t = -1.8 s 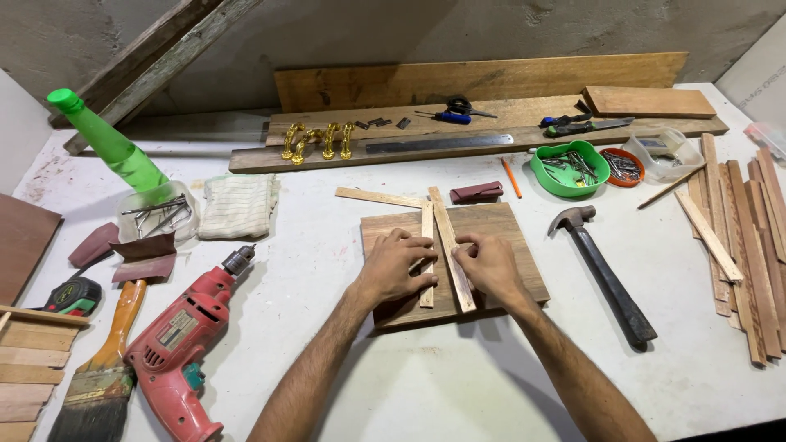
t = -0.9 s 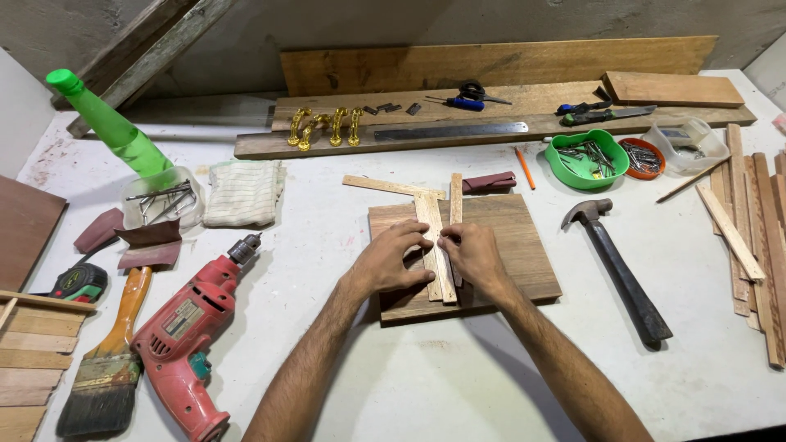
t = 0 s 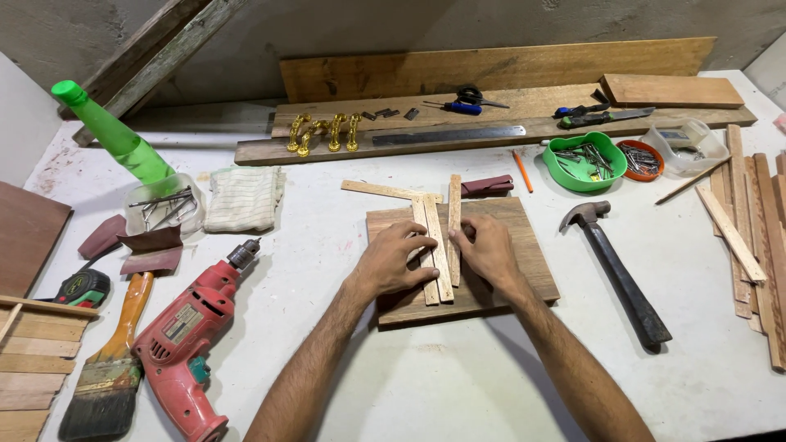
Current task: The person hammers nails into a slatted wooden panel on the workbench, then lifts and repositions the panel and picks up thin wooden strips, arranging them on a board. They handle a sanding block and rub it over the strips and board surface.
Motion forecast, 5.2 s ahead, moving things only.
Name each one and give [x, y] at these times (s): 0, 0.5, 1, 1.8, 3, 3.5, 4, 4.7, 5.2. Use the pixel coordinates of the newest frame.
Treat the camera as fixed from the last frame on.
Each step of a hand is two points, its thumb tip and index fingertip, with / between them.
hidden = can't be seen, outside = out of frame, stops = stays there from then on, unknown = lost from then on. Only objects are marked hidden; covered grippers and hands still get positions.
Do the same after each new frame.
pale wooden strip: [437, 248] [437, 251] [435, 249] [436, 247] [436, 238] [443, 229] stops
brown wooden strip: [454, 230] [454, 230] [453, 231] [446, 216] [435, 254] [436, 256] [434, 243] stops
light wooden strip: [391, 192] [391, 192] [391, 192] [391, 192] [391, 192] [391, 192] [393, 184] [394, 175] [429, 247]
left hand: [439, 275]/[433, 247] [438, 278]/[430, 250] [437, 276]/[428, 248] [413, 232]/[395, 200] [401, 239]/[384, 213] [402, 242]/[384, 215] [374, 203]/[371, 192] [366, 169]/[360, 151] [395, 231]/[377, 201]
right hand: [451, 233]/[462, 225] [454, 241]/[454, 226] [447, 235]/[455, 227] [444, 221]/[444, 210] [435, 251]/[433, 240] [436, 245]/[436, 235] [430, 201]/[430, 194] [428, 197]/[429, 190] [457, 267]/[458, 256]

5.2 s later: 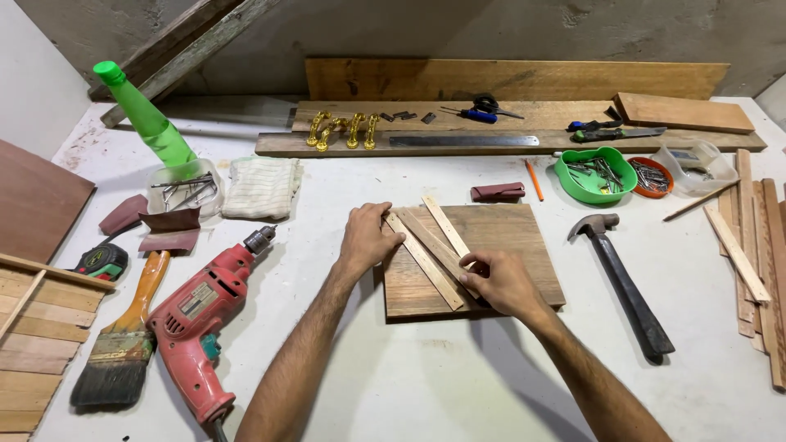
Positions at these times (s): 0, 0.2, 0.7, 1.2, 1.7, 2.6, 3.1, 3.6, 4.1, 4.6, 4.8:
pale wooden strip: [452, 237] [452, 237] [452, 237] [452, 237] [452, 237] [452, 237] [452, 237] [452, 237] [452, 237] [458, 235] [455, 217]
brown wooden strip: [442, 250] [442, 250] [442, 257] [449, 259] [448, 249] [450, 237] [448, 237] [453, 234] [462, 235] [460, 232] [456, 213]
left hand: [403, 238]/[387, 207] [401, 239]/[389, 208] [400, 241]/[392, 208] [400, 242]/[400, 216] [409, 246]/[401, 224] [425, 257]/[420, 243] [422, 257]/[422, 240] [391, 205]/[396, 198] [428, 225]/[433, 206] [437, 218]/[445, 211] [434, 203]/[434, 194]
right hand: [461, 277]/[462, 266] [457, 279]/[456, 270] [453, 282]/[452, 275] [461, 276]/[468, 257] [465, 272]/[477, 265] [468, 269]/[475, 251] [470, 266]/[472, 250] [480, 260]/[482, 248] [478, 257]/[484, 246] [465, 257]/[479, 251] [466, 233]/[477, 230]

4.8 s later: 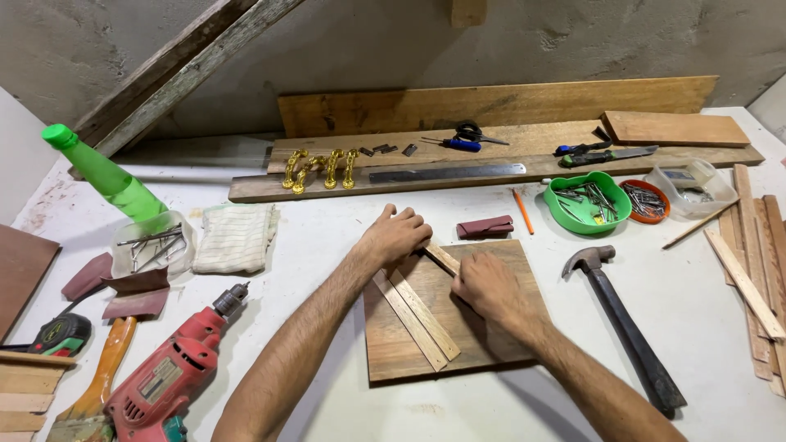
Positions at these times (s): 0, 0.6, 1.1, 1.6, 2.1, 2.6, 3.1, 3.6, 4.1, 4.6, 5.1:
pale wooden strip: [443, 264] [427, 193] [410, 199] stops
brown wooden strip: [446, 258] [427, 190] [412, 193] stops
light wooden strip: [745, 284] [745, 284] [745, 284] [717, 279] [731, 265] [531, 255] [465, 270] [431, 287] [424, 287] [439, 287] [442, 273]
maroon sanding block: [484, 227] [484, 227] [484, 227] [484, 227] [484, 227] [484, 227] [484, 227] [484, 227] [484, 227] [484, 227] [467, 219]
left hand: [423, 244]/[423, 234] [403, 205]/[404, 186] [536, 251]/[542, 240] [671, 302]/[677, 291] [684, 293]/[715, 268] [540, 261]/[545, 248] [463, 271]/[466, 264] [403, 248]/[409, 242] [386, 258]/[389, 250] [435, 285]/[427, 273] [440, 274]/[432, 267]
right hand: [458, 278]/[469, 274] [454, 202]/[452, 184] [567, 261]/[568, 249] [738, 317]/[750, 312] [777, 302]/outside [584, 285]/[577, 279] [498, 272]/[497, 265] [452, 300]/[449, 292] [448, 307]/[445, 299] [459, 296]/[458, 287] [474, 228]/[464, 212]

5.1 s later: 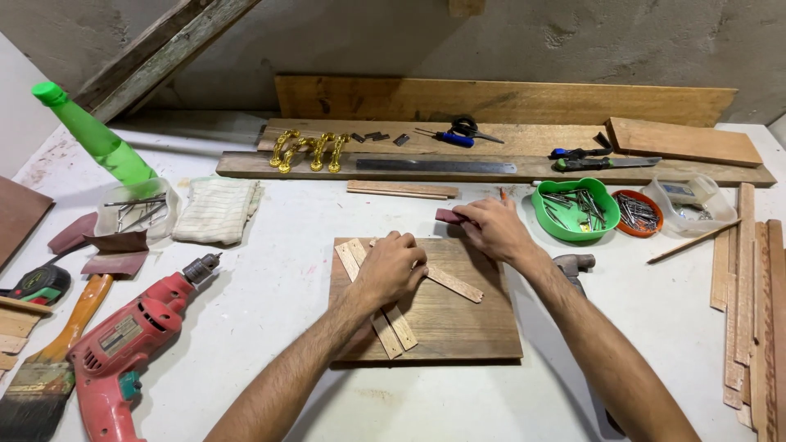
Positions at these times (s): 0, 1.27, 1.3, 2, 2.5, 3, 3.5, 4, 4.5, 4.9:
light wooden strip: [367, 298] [367, 298] [367, 298] [367, 298] [367, 298] [367, 298] [367, 298] [367, 298] [369, 306] [352, 312]
light wooden strip: [383, 297] [383, 297] [383, 297] [383, 297] [383, 297] [383, 297] [383, 297] [383, 297] [382, 303] [364, 306]
light wooden strip: [431, 273] [395, 258] [393, 257] [421, 266] [441, 273] [448, 278] [426, 257] [425, 297] [397, 297] [378, 304]
maroon sanding block: [459, 219] [412, 261] [408, 259] [412, 239] [469, 285] [439, 255] [426, 240] [437, 233] [445, 262] [438, 272]
left hand: [426, 273]/[419, 265] [383, 230]/[392, 209] [381, 228]/[388, 206] [398, 241]/[404, 223] [435, 271]/[421, 263] [417, 264]/[413, 241] [443, 291]/[442, 265] [395, 295]/[414, 290] [408, 329]/[407, 302] [390, 337]/[389, 309]
right hand: [466, 228]/[457, 211] [421, 274]/[407, 253] [417, 272]/[403, 251] [407, 259]/[400, 247] [483, 294]/[468, 277] [452, 268]/[440, 253] [436, 246]/[418, 236] [440, 249]/[432, 231] [451, 279]/[443, 263] [445, 289]/[438, 273]

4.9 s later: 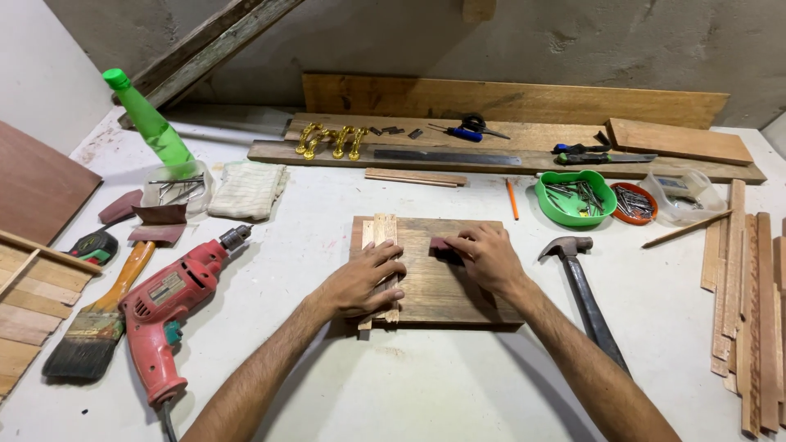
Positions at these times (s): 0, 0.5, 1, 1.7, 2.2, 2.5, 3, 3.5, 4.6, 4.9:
light wooden strip: hidden hidden hidden hidden hidden [742, 296] [713, 263] [474, 260] [412, 273] [434, 273]
maroon sanding block: [448, 246] [470, 249] [475, 242] [475, 242] [475, 242] [475, 242] [475, 242] [475, 242] [475, 242] [469, 255]
thin yellowish wooden slat: [686, 230] [686, 230] [686, 230] [711, 221] [712, 237] [705, 238] [698, 251] stops
left hand: [402, 294]/[402, 272] [457, 292]/[457, 271] [627, 294]/[635, 281] [682, 269]/[682, 237] [698, 290]/[695, 276] [689, 290]/[688, 278] [674, 258]/[675, 243] [423, 221]/[425, 214] [412, 285]/[412, 253] [445, 295]/[434, 258]
right hand: [454, 256]/[448, 242] [485, 258]/[483, 243] [669, 281]/[670, 273] [709, 293]/[726, 278] [764, 307]/[769, 299] [727, 300]/[755, 307] [711, 269]/[716, 260] [479, 258]/[475, 260] [424, 267]/[438, 257] [479, 264]/[475, 246]

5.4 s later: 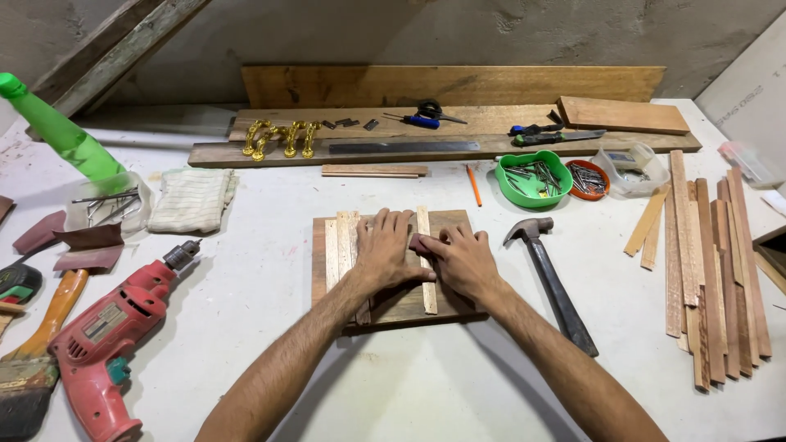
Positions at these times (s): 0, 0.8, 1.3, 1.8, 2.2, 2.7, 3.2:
light wooden strip: [426, 260] [425, 257] [437, 256] [441, 267] [440, 271] [438, 268] [430, 229]
maroon sanding block: [426, 246] [432, 207] [439, 244] [447, 246] [443, 227] [441, 220] [440, 209]
left hand: [435, 282]/[408, 214] [432, 273]/[413, 222] [445, 272]/[424, 222] [422, 226]/[430, 225] [431, 216]/[442, 212] [432, 216]/[434, 209] [398, 197]/[403, 189]
right hand: [431, 258]/[421, 239] [442, 214]/[427, 202] [443, 260]/[433, 243] [453, 261]/[440, 244] [446, 240]/[438, 233] [442, 229]/[434, 223] [439, 209]/[430, 200]

